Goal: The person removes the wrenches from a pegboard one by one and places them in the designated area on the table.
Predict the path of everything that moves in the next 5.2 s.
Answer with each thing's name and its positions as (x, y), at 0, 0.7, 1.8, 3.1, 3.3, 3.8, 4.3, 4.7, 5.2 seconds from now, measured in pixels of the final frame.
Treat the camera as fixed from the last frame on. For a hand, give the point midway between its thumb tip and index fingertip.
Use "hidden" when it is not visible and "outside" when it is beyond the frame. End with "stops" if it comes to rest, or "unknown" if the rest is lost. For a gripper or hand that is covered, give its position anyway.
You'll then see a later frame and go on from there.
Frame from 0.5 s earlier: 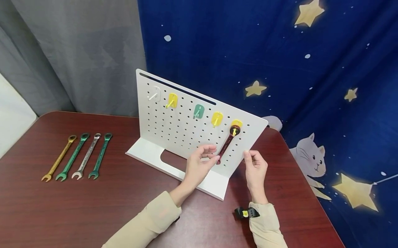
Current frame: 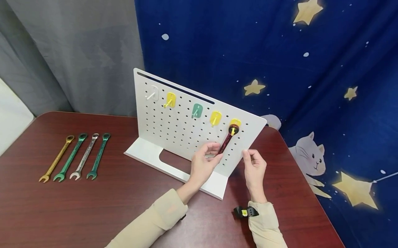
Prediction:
red wrench: (225, 144) (227, 145) (227, 150) (222, 157) (221, 159) (219, 162) (217, 160) (200, 162) (178, 163)
left hand: (218, 150) (222, 151) (224, 155) (219, 163) (217, 165) (215, 166) (213, 166) (197, 167) (173, 167)

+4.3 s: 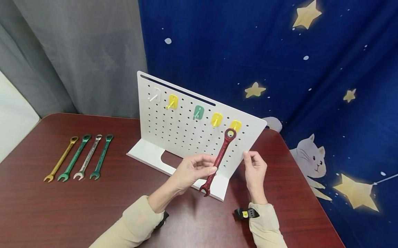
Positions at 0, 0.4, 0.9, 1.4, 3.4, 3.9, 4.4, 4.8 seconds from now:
red wrench: (218, 161) (201, 163) (179, 164) (157, 161) hidden (50, 157) stops
left hand: (214, 166) (198, 168) (175, 168) (152, 166) unknown

